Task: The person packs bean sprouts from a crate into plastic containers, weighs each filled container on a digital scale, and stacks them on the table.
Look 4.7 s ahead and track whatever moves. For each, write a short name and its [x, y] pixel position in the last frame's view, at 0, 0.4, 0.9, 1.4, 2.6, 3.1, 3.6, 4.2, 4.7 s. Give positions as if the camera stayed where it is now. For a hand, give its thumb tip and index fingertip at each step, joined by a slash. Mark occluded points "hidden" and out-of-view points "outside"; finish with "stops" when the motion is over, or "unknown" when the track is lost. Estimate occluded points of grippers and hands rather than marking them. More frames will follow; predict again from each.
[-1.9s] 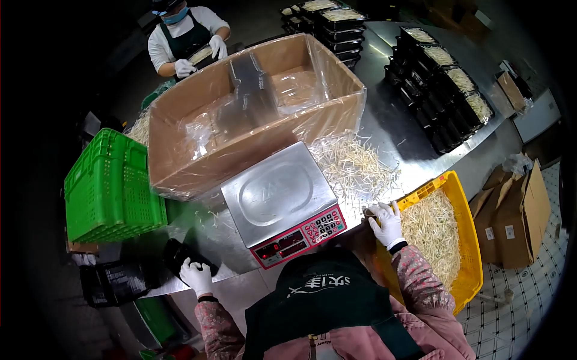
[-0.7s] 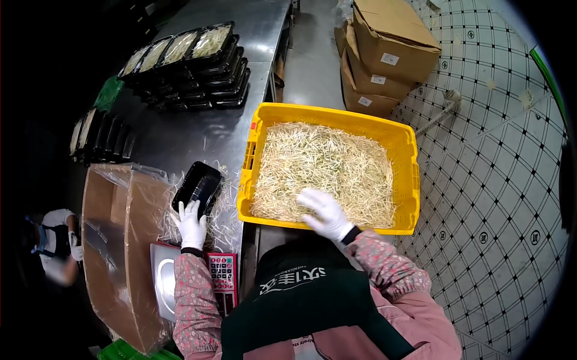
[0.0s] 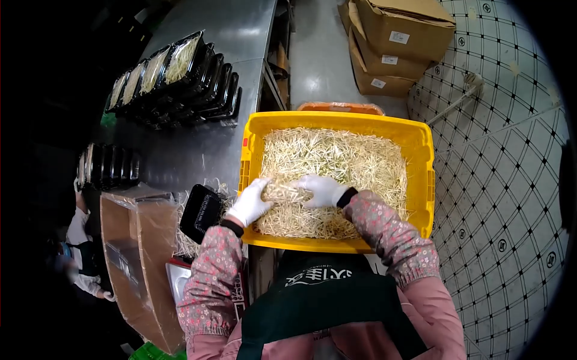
black plastic container: [201, 213] [201, 213] [201, 213] [201, 213] [201, 213] [201, 213] [203, 214] [202, 239] [189, 302]
handful of bean sprouts: [285, 192] [286, 183] [295, 160] [297, 143] [307, 207] [309, 204] [320, 182] [207, 235] [193, 299]
left hand: [269, 203]/[271, 176] [285, 179]/[280, 170] [285, 158]/[277, 140] [285, 153]/[285, 139] [268, 225]/[276, 206] [231, 221]/[223, 208] [201, 238]/[196, 230] [189, 266]/[188, 254] [195, 324]/[190, 321]
right hand: [305, 204]/[291, 185] [285, 181]/[288, 171] [301, 152]/[305, 138] [306, 142]/[308, 133] [336, 218]/[332, 194] [309, 224]/[320, 181] [318, 194]/[320, 171] [186, 249]/[160, 226] [196, 235]/[189, 226]

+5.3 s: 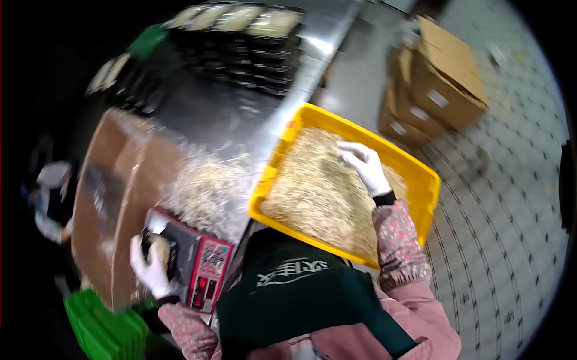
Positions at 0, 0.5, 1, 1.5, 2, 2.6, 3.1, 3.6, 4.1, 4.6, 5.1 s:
black plastic container: [159, 253] [164, 243] stops
handful of bean sprouts: hidden hidden hidden [357, 229] [357, 226] [372, 214] [321, 194] [329, 164] [317, 194] [329, 179] [331, 168]
left hand: [153, 247]/[138, 238] [332, 239]/[350, 213] [343, 234]/[361, 213] [343, 238]/[362, 209] [342, 236]/[364, 204] [363, 215]/[366, 205] [305, 210]/[314, 182] [324, 166]/[326, 147] [293, 198]/[305, 176] [299, 211]/[316, 179] [317, 178]/[327, 146]
right hand: [343, 157]/[339, 148] [372, 248]/[382, 219] [363, 244]/[373, 210] [363, 240]/[368, 218] [364, 235]/[367, 220] [386, 223]/[382, 204] [322, 216]/[328, 191] [335, 165]/[344, 153] [335, 209]/[333, 188] [329, 197]/[351, 164] [338, 186]/[345, 159]

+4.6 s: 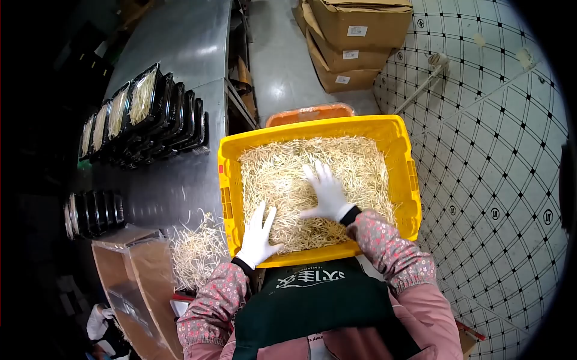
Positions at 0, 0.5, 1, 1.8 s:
handful of bean sprouts: [290, 198] [291, 179] [300, 180] [290, 210]
left hand: [282, 245]/[276, 208] [282, 199]/[274, 160] [277, 206]/[294, 185] [261, 269]/[253, 259]
right hand: [302, 215]/[304, 167] [307, 193]/[299, 160] [307, 174]/[311, 167] [294, 219]/[286, 180]

